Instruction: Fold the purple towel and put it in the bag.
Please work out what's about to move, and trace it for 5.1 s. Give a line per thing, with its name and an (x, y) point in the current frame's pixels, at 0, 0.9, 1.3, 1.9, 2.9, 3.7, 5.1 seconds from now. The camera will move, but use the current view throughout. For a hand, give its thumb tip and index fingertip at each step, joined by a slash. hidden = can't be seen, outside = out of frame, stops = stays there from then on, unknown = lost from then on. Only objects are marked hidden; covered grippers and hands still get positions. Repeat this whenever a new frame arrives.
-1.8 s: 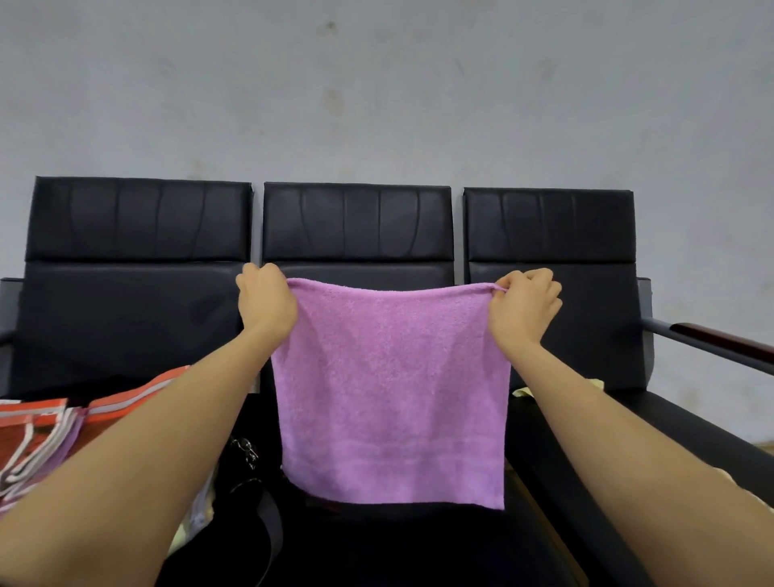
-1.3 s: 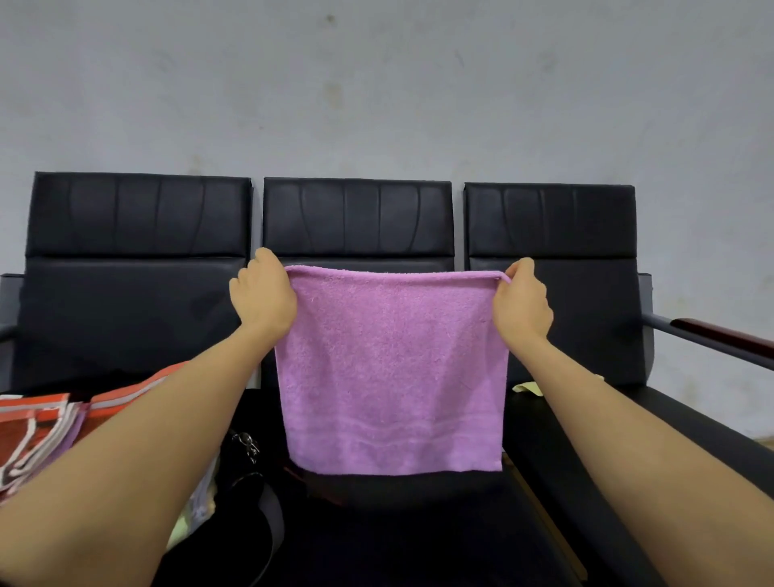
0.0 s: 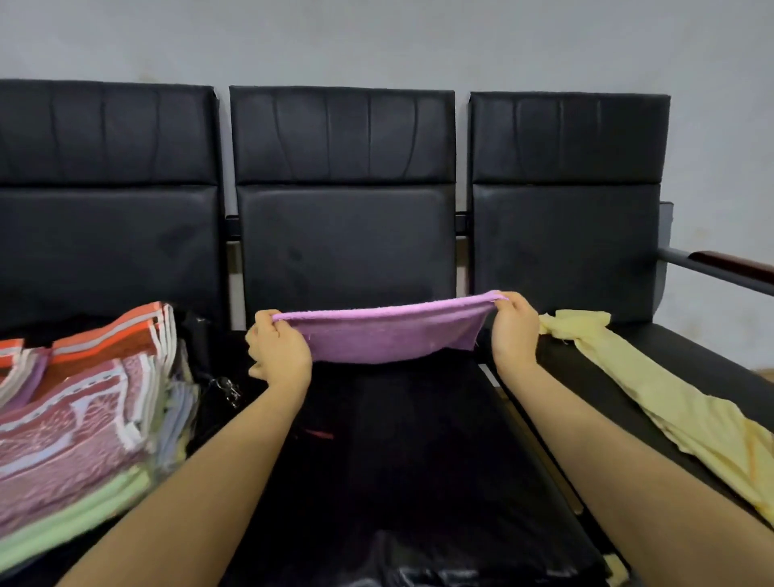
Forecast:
purple towel: (389, 333) (405, 421) (400, 426) (388, 416) (421, 426) (348, 373) outside
left hand: (269, 325)/(281, 319) (316, 361)/(317, 356) (319, 399)/(302, 378) (314, 384)/(327, 348) (383, 408)/(375, 385) (308, 361)/(312, 332) outside
right hand: (503, 301)/(487, 296) (487, 365)/(491, 370) (470, 384)/(473, 356) (387, 419)/(406, 385) (434, 396)/(474, 393) (375, 332)/(393, 326) outside

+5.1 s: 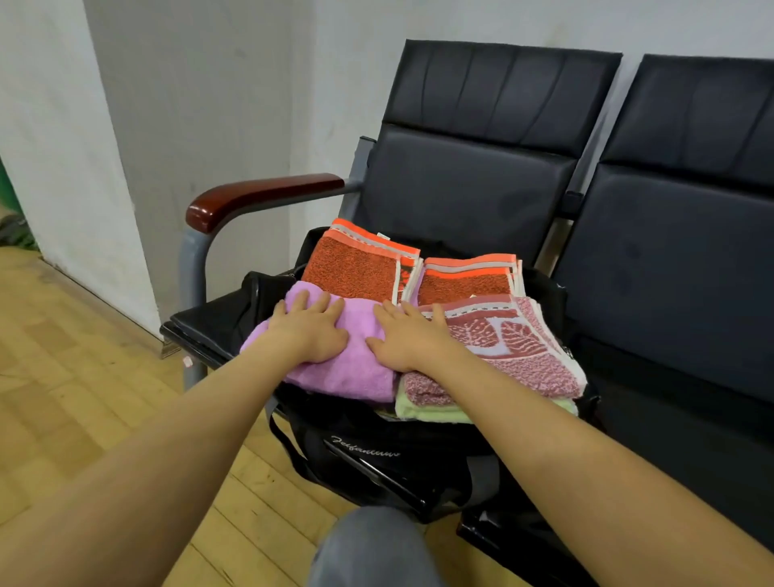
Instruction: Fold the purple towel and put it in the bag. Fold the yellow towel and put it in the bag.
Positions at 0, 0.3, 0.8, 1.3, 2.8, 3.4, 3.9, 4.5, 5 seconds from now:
purple towel: (339, 361) (343, 357) (485, 318) stops
left hand: (342, 325)/(340, 294) (357, 294)/(353, 285) (642, 312)/(637, 305) outside outside outside outside outside outside
right hand: (369, 333)/(376, 300) (394, 304)/(395, 290) (718, 328)/(701, 338) outside outside outside outside outside outside

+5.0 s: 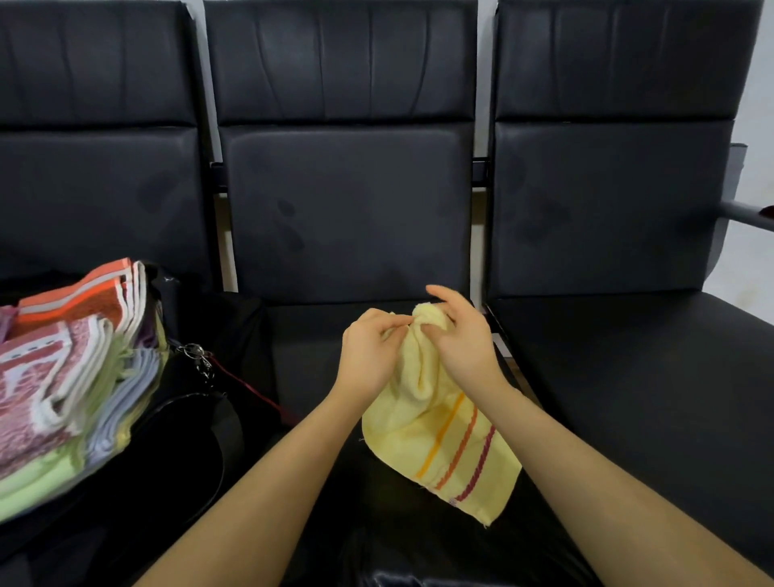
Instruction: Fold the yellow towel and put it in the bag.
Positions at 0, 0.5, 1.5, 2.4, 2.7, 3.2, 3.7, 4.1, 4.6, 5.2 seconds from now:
yellow striped towel: (433, 418) (419, 432) (383, 411) (351, 367) (319, 349) (319, 365) (309, 375) (288, 375) (287, 385) (309, 351)
left hand: (402, 322)/(412, 314) (359, 366)/(373, 349) (300, 313)/(313, 278) (360, 195)/(371, 193) (336, 179)/(353, 177) (306, 202)/(342, 197) (350, 185)/(353, 212) (331, 174)/(340, 179) (328, 196)/(355, 155) (275, 155)/(282, 159)
right hand: (425, 319)/(424, 287) (424, 389)/(407, 374) (444, 284)/(435, 312) (394, 222)/(411, 211) (392, 268)/(393, 244) (416, 178)/(403, 175) (395, 214)/(382, 208) (340, 229)/(358, 242) (341, 225)/(340, 223) (447, 169)/(433, 169)

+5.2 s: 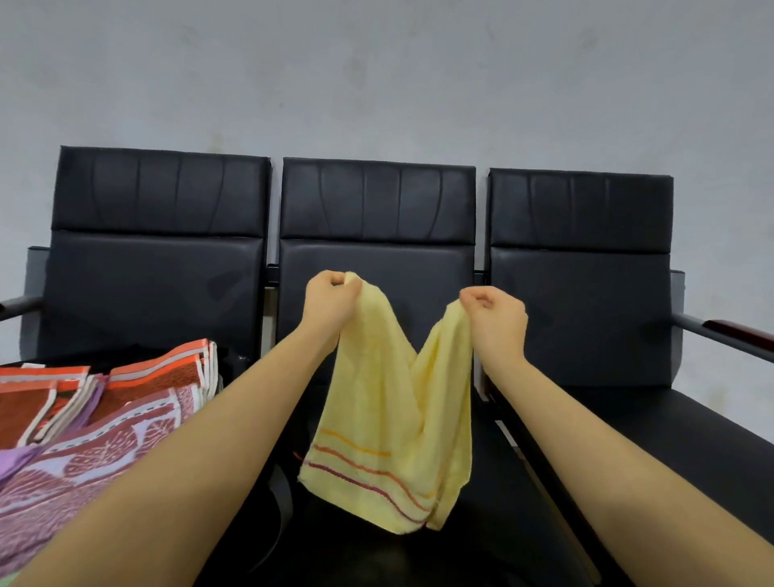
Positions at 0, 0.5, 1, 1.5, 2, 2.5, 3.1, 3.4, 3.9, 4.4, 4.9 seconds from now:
yellow striped towel: (393, 411) (406, 359) (414, 362) (408, 359) (410, 365) (412, 385) (411, 366) (414, 390) (421, 357) (422, 373) (423, 480)
left hand: (355, 279)/(356, 281) (305, 239)/(307, 218) (299, 262)/(308, 233) (288, 238)/(298, 223) (291, 252)/(290, 223) (287, 276)/(294, 277) (283, 262)/(285, 245) (295, 302)/(297, 284) (337, 279)/(343, 271) (321, 353)/(332, 350) (335, 417)/(339, 436)
right hand: (468, 295)/(459, 294) (521, 242)/(520, 225) (536, 266)/(541, 238) (543, 257)/(540, 232) (548, 273)/(545, 236) (554, 277)/(541, 273) (559, 271)/(546, 267) (540, 298)/(517, 296) (516, 291)/(501, 281) (531, 350)/(515, 344) (513, 425)/(510, 431)

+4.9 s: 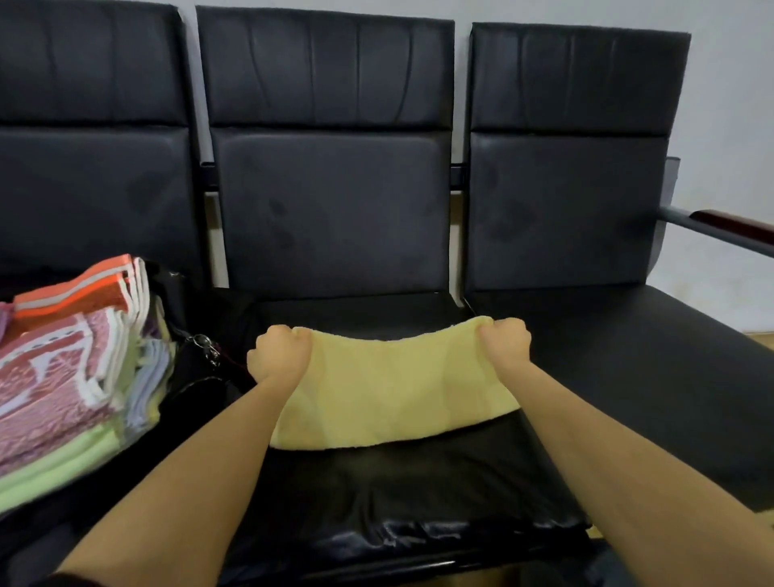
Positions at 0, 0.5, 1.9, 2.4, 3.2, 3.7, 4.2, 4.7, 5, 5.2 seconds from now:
yellow striped towel: (393, 390) (392, 381) (395, 382) (357, 396) (390, 391) (341, 382) (244, 310) (130, 222) outside outside
left hand: (295, 334)/(300, 353) (293, 356)/(301, 332) (321, 377)/(324, 353) (313, 338)/(320, 315) (368, 382)/(355, 354) (305, 363)/(312, 329) (205, 291)/(208, 257) (115, 252)/(114, 228) (18, 267)/(14, 237) outside
right hand: (488, 330)/(485, 336) (476, 317)/(475, 321) (403, 376)/(399, 349) (354, 368)/(354, 352) (414, 373)/(447, 374) (378, 339)/(393, 341) (290, 251)/(313, 252) (198, 205)/(211, 223) (103, 197)/(126, 217) (73, 208)/(92, 222)

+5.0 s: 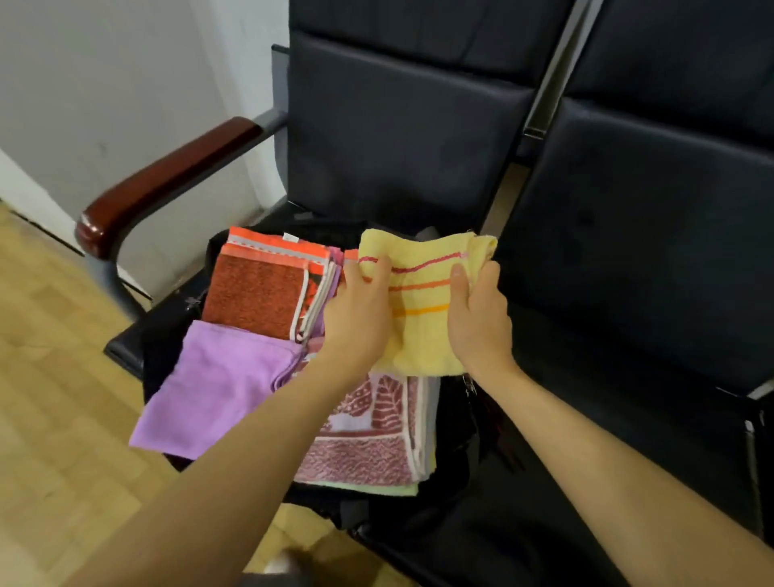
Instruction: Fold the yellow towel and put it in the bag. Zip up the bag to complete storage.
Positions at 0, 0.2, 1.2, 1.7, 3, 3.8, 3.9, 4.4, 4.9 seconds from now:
yellow striped towel: (420, 305) (384, 265) (354, 264) stops
black duffel bag: (351, 506) (351, 506) (351, 506) (367, 259) (317, 264) (324, 264) (332, 265) (281, 275) (287, 293)
left hand: (375, 290)/(375, 255) (350, 268)/(354, 234) (319, 268)/(328, 232) (236, 241)/(247, 229) (219, 243)/(213, 233) (269, 239)/(268, 210) (268, 239)/(272, 215) (324, 214)/(326, 200) (334, 240)/(337, 230)
right hand: (458, 263)/(463, 273) (420, 236)/(428, 250) (353, 249)/(368, 229) (264, 239)/(276, 240) (254, 241)/(277, 241) (305, 214)/(305, 202) (332, 232)/(330, 210) (369, 194)/(366, 190) (429, 220)/(423, 208)

